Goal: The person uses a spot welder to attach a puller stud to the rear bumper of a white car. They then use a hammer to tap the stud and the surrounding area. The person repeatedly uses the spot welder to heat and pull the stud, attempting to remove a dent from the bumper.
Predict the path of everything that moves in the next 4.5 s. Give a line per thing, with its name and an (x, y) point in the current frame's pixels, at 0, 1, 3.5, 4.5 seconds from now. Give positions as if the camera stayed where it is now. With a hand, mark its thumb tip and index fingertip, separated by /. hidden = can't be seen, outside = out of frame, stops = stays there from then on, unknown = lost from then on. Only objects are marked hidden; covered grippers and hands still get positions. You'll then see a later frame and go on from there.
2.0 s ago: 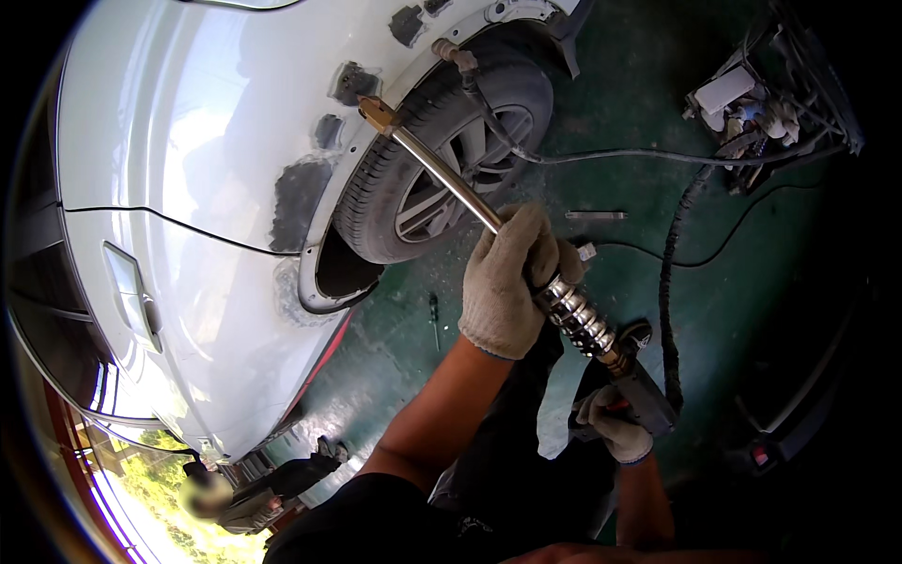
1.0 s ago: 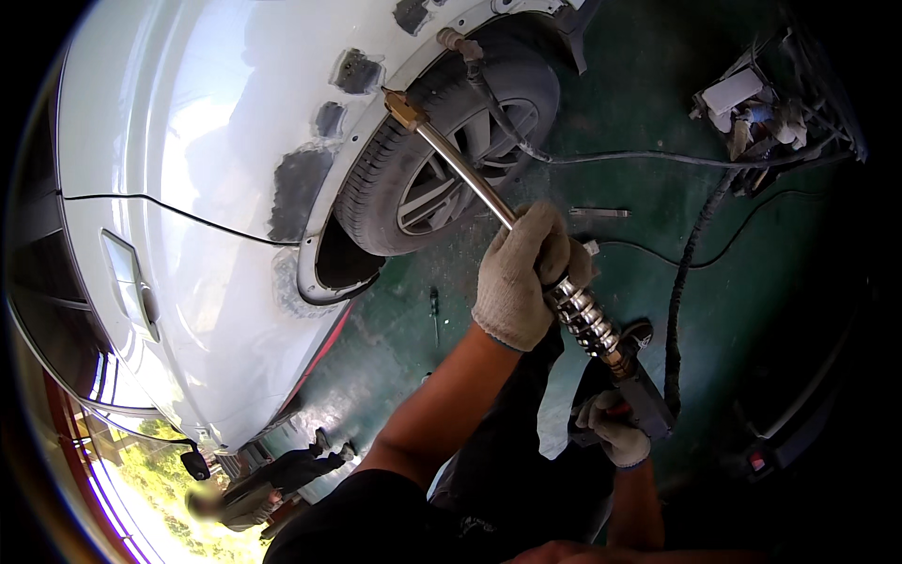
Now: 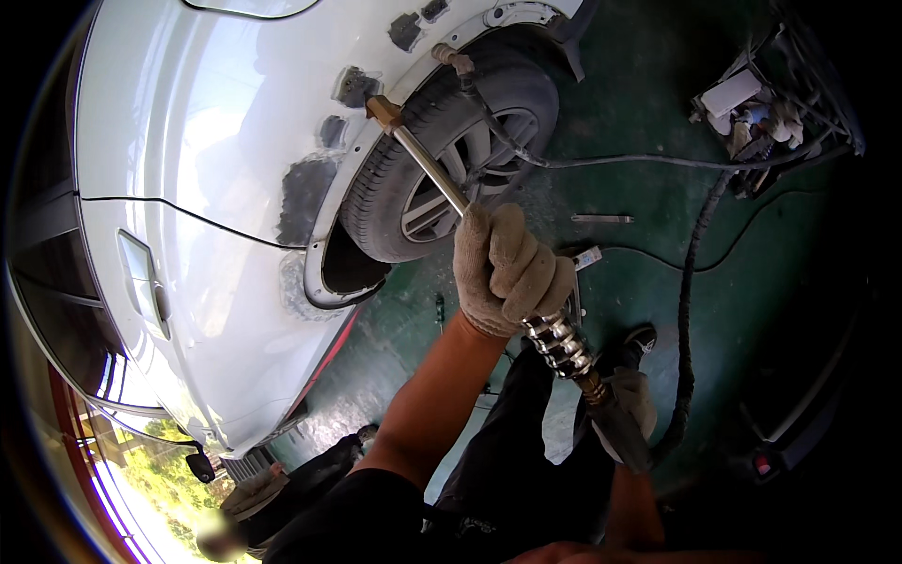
slide-hammer spot welder gun: (514, 275) (519, 259) (674, 278) hidden
metal body hammer: hidden hidden (579, 289) (568, 231)
left hand: (477, 200)/(500, 256) (501, 201)/(530, 238) (359, 108)/(301, 73) (303, 203)/(242, 208)
right hand: (591, 401)/(609, 389) (586, 428)/(595, 401) (652, 258)/(658, 255) (572, 214)/(575, 207)

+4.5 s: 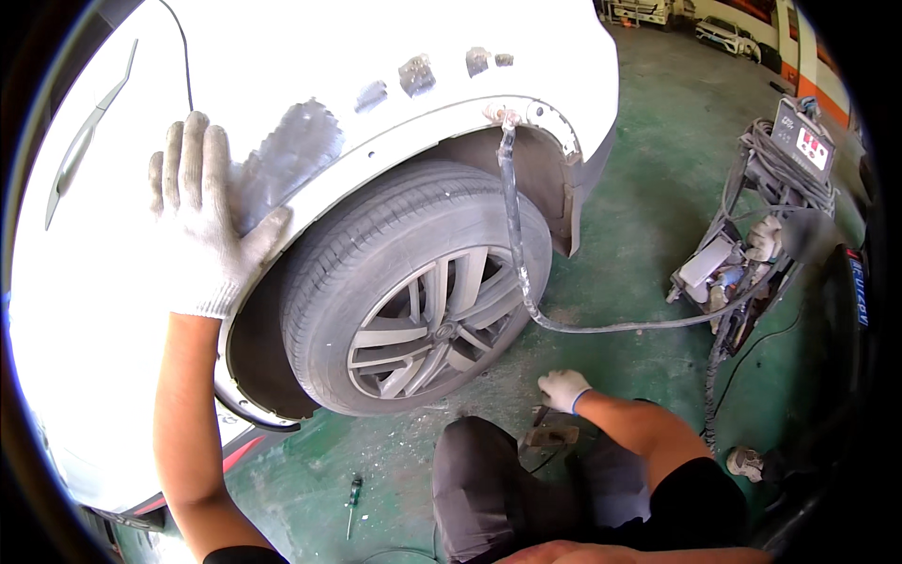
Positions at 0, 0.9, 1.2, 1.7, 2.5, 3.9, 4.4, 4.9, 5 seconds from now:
metal body hammer: (543, 410) (713, 350) (704, 298) (665, 176) (581, 72) (585, 72) (593, 85) (599, 91) (601, 94)
left hand: (265, 205)/(217, 125) (266, 201)/(219, 123) (281, 189)/(235, 102) (454, 117)/(437, 19) (376, 141)/(361, 52) (377, 138)/(370, 47) unknown
right hand: (544, 397)/(548, 391) (716, 342)/(700, 334) (692, 307)/(698, 283) (621, 225)/(608, 218) (557, 129)/(553, 146) (554, 127)/(552, 150) (565, 139)/(557, 157) stops

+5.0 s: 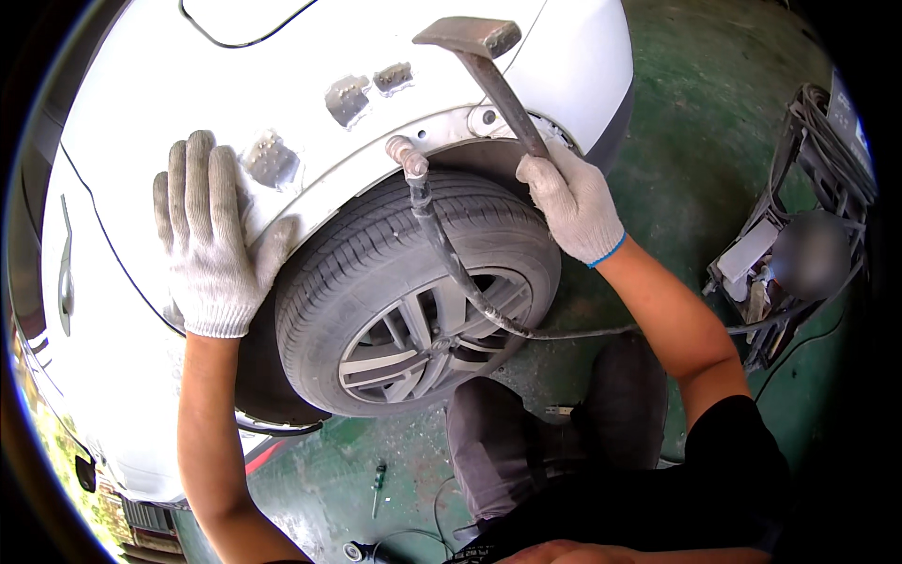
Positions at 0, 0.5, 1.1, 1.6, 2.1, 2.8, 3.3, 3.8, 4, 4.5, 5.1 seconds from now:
metal body hammer: (517, 120) (508, 156) (498, 158) (482, 145) (472, 125) (421, 133) (399, 130) (405, 129) (415, 130) (427, 141) (422, 131)
right hand: (524, 160)/(528, 182) (517, 185)/(526, 193) (497, 188)/(511, 190) (486, 178)/(503, 185) (488, 167)/(504, 184) (441, 186)/(456, 190) (413, 189)/(444, 196) (414, 190)/(445, 197) (428, 186)/(453, 194) (439, 193)/(464, 201) (436, 184)/(462, 190)

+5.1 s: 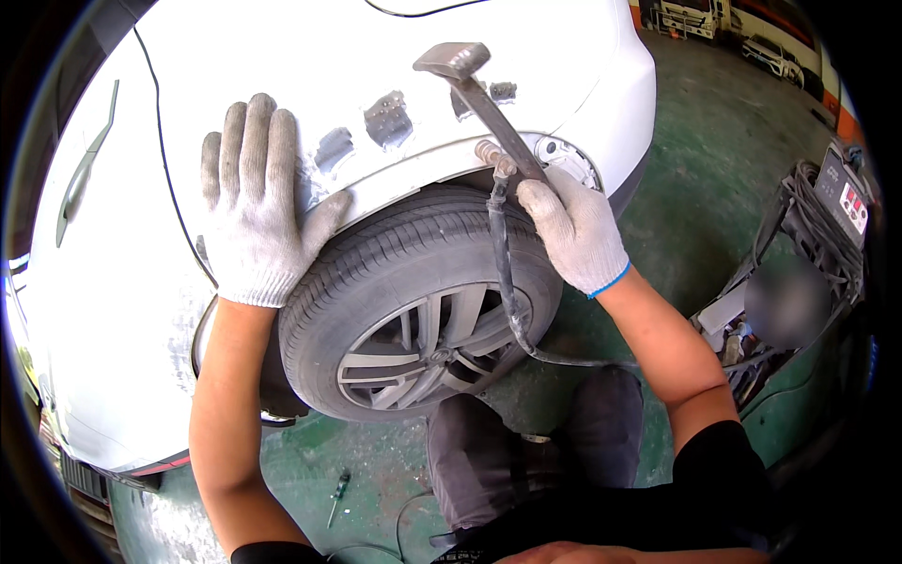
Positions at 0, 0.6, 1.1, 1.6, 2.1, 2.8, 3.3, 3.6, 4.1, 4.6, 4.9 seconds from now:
metal body hammer: (510, 141) (506, 125) (547, 124) (532, 143) (539, 138) (513, 137) (520, 183) (479, 192) (492, 196) (484, 198) (486, 199)
left hand: (334, 190)/(281, 111) (431, 127)/(356, 23) (451, 200)/(429, 90) (378, 224)/(353, 124) (379, 140)/(312, 43) (366, 231)/(325, 139) (408, 208)/(393, 105) (352, 233)/(325, 148) (355, 236)/(325, 150) (356, 240)/(324, 160) (361, 242)/(330, 168)
right hand: (520, 185)/(525, 199) (517, 165)/(522, 192) (548, 166)/(537, 197) (536, 188)/(534, 218) (538, 180)/(539, 208) (518, 183)/(519, 214) (514, 225)/(512, 249) (494, 234)/(503, 247) (499, 239)/(508, 250) (494, 237)/(508, 245) (486, 243)/(503, 253)

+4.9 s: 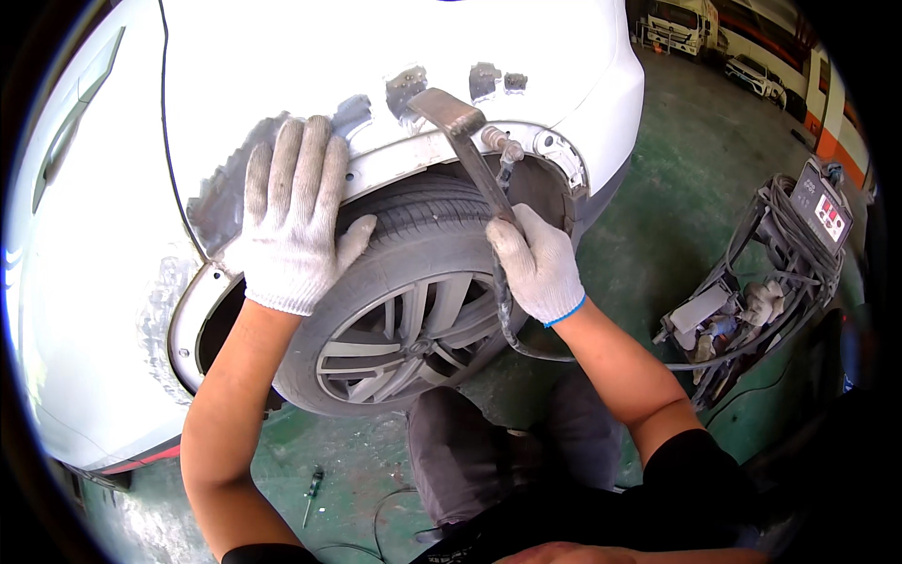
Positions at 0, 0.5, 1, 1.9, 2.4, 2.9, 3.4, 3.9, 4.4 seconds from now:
metal body hammer: (488, 186) (519, 196) (521, 201) (589, 206) (598, 192) (498, 206) (505, 205) (484, 205) (486, 200)
left hand: (357, 223)/(337, 141) (355, 218)/(331, 141) (356, 220)/(333, 143) (458, 169)/(507, 92) (435, 176)/(496, 103) (337, 220)/(352, 132) (328, 231)/(315, 154) (322, 246)/(273, 175) (386, 220)/(381, 126)
right hand: (488, 228)/(500, 240) (513, 228)/(511, 244) (507, 232)/(511, 247) (578, 233)/(555, 254) (588, 219)/(557, 240) (502, 243)/(489, 261) (509, 242)/(494, 265) (478, 240)/(474, 263) (481, 240)/(477, 261)

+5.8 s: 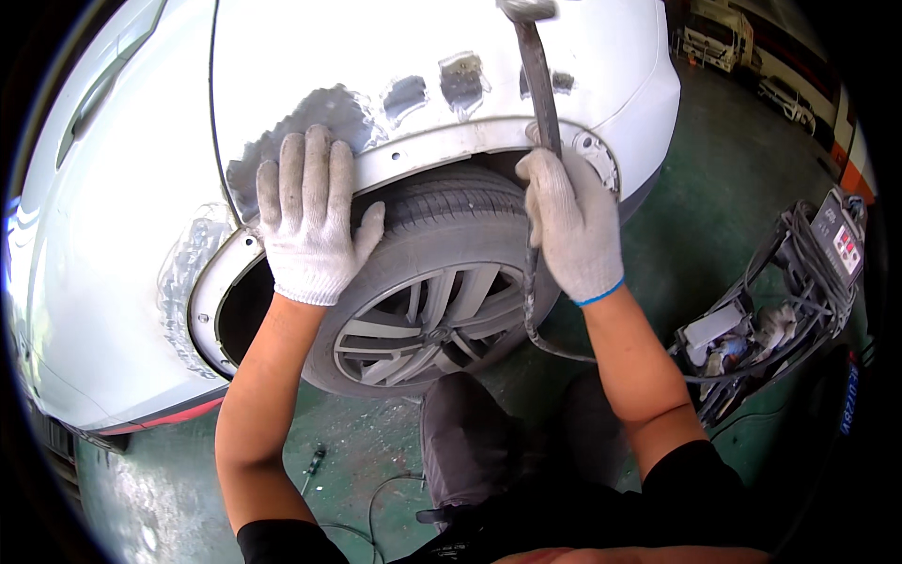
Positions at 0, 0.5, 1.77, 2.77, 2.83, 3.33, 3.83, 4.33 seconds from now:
slide-hammer spot welder gun: hidden hidden hidden (621, 498) (621, 498) (642, 493) (673, 484) (561, 451)
metal body hammer: (545, 113) (516, 109) (671, 251) hidden hidden hidden (636, 421) (636, 421)
left hand: (369, 207)/(336, 142) (367, 200)/(333, 141) (363, 202)/(324, 149) (343, 191)/(308, 139) (350, 186)/(311, 132) (367, 203)/(326, 140) (583, 381)/(583, 363) (489, 296)/(569, 330)
right hand: (532, 160)/(523, 180) (521, 150)/(509, 167) (638, 260)/(627, 275) (588, 528)/(600, 517) (594, 523)/(607, 515) (637, 510)/(647, 510) (670, 520)/(676, 531) unknown

